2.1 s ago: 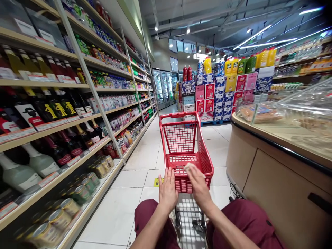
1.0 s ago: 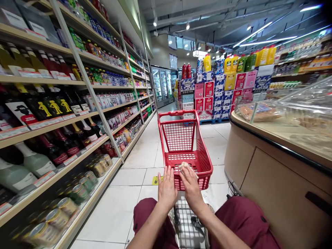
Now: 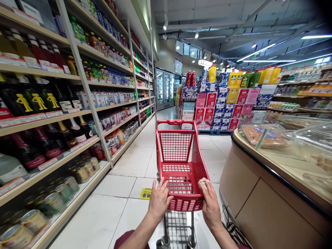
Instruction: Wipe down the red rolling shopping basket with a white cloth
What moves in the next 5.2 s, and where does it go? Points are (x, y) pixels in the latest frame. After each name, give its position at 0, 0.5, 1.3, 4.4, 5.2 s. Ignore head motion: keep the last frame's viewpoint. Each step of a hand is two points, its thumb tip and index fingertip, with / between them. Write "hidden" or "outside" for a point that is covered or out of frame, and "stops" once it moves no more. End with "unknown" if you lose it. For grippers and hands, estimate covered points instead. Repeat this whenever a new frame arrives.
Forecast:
red rolling shopping basket: (179, 166) (176, 163) (169, 164) (171, 165) (171, 167)
white cloth: (202, 183) (197, 182) (205, 174) hidden (189, 164)
left hand: (172, 195)/(170, 195) (188, 191)/(189, 180) (174, 170)/(172, 170) (163, 178)/(166, 164) (152, 178)/(155, 163)
right hand: (204, 195)/(201, 183) (207, 196)/(199, 183) (210, 186)/(204, 173) unknown

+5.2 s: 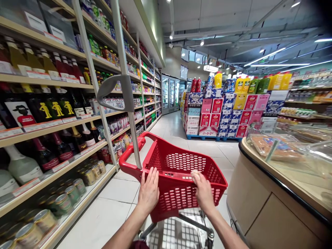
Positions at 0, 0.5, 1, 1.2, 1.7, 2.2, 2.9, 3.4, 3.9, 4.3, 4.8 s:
red rolling shopping basket: (176, 176) (173, 180) (176, 181) (176, 178) (175, 177) (173, 175) (172, 169) (172, 171) stops
white cloth: (195, 174) (192, 175) (178, 173) (159, 169) (145, 163) (173, 169) (197, 172) (223, 177) (215, 197) (207, 198) (197, 177)
left hand: (158, 187)/(161, 172) (147, 181)/(151, 168) (143, 180)/(151, 170) (143, 178)/(150, 169) (131, 176)/(135, 163) (153, 181)/(158, 168) (172, 185)/(173, 172) (180, 190)/(182, 175) (180, 202)/(185, 187) (178, 203)/(183, 188) (171, 205)/(177, 189)
right hand: (197, 186)/(187, 173) (199, 190)/(189, 175) (178, 185)/(170, 172) (165, 182)/(157, 169) (150, 176)/(144, 165) (182, 183)/(173, 170) (210, 188)/(200, 174) (224, 195)/(216, 179) (222, 207)/(211, 192) (211, 206)/(203, 193) (199, 199)/(194, 187)

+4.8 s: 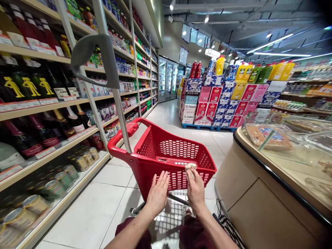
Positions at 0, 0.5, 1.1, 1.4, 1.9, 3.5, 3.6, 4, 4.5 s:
white cloth: (191, 167) (179, 179) (161, 178) (133, 160) (153, 181) (197, 176) (200, 177) (210, 177) (217, 171)
left hand: (164, 193)/(170, 178) (155, 191)/(161, 177) (135, 194)/(141, 177) (123, 192)/(128, 174) (134, 187)/(137, 169) (177, 188)/(184, 174) (178, 188)/(185, 174) (185, 189)/(191, 176) (188, 188)/(192, 174)
right hand: (191, 187)/(187, 176) (180, 186)/(173, 176) (164, 186)/(155, 177) (133, 177)/(128, 168) (154, 185)/(146, 177) (201, 185)/(194, 176) unknown

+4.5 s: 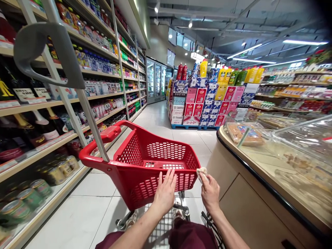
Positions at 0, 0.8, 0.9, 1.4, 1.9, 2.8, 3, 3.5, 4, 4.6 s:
white cloth: (202, 172) (197, 181) (195, 178) (171, 178) (158, 176) (115, 185) (114, 164) (141, 161) (169, 165) (187, 167)
left hand: (173, 192)/(177, 177) (163, 192)/(168, 177) (161, 194)/(166, 178) (149, 196)/(155, 179) (137, 199)/(142, 181) (99, 203)/(105, 183) (102, 195)/(104, 177) (124, 180)/(126, 163) (146, 182)/(147, 167) (155, 184)/(156, 168)
right hand: (206, 188)/(200, 178) (202, 187)/(196, 177) (198, 186)/(193, 177) (175, 190)/(169, 180) (161, 190)/(156, 181) (118, 190)/(110, 182) (116, 179)/(109, 168) (146, 174)/(139, 166) (175, 179)/(167, 166) (195, 181)/(189, 168)

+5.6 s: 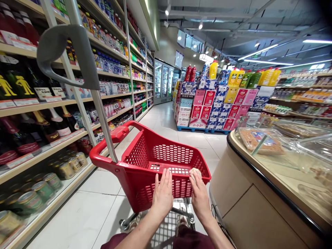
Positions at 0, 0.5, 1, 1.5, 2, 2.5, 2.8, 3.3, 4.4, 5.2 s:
white cloth: (195, 172) (195, 169) (185, 169) (174, 169) (170, 169) (117, 162) (136, 163) (178, 168) (199, 176) (173, 188)
left hand: (169, 190)/(171, 173) (171, 191)/(173, 173) (165, 190)/(167, 173) (153, 189)/(156, 172) (130, 185)/(132, 168) (109, 183)/(107, 165) (116, 183)/(115, 165) (149, 186)/(151, 169) (172, 201)/(178, 184) (153, 202)/(160, 184)

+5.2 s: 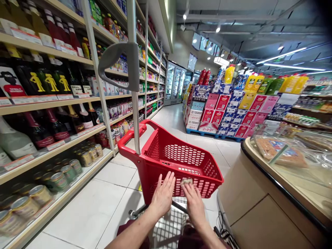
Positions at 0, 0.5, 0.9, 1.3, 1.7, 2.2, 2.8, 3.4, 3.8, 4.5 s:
white cloth: (187, 182) (173, 170) (156, 161) (137, 158) (145, 152) (180, 162) (211, 170) (221, 179) (204, 192) (193, 189)
left hand: (169, 191)/(175, 177) (158, 190)/(165, 174) (142, 187)/(145, 171) (128, 183)/(130, 166) (138, 174)/(141, 159) (156, 173)/(159, 159) (181, 182)/(184, 167) (190, 191)/(198, 177) (187, 195)/(194, 181) (177, 193)/(181, 178)
right hand: (193, 195)/(182, 181) (181, 190)/(171, 178) (161, 183)/(152, 172) (143, 176)/(132, 167) (152, 167)/(145, 155) (183, 176)/(174, 161) (217, 186)/(212, 172) (224, 201)/(221, 185) (212, 200)/(205, 186) (199, 195)/(192, 183)

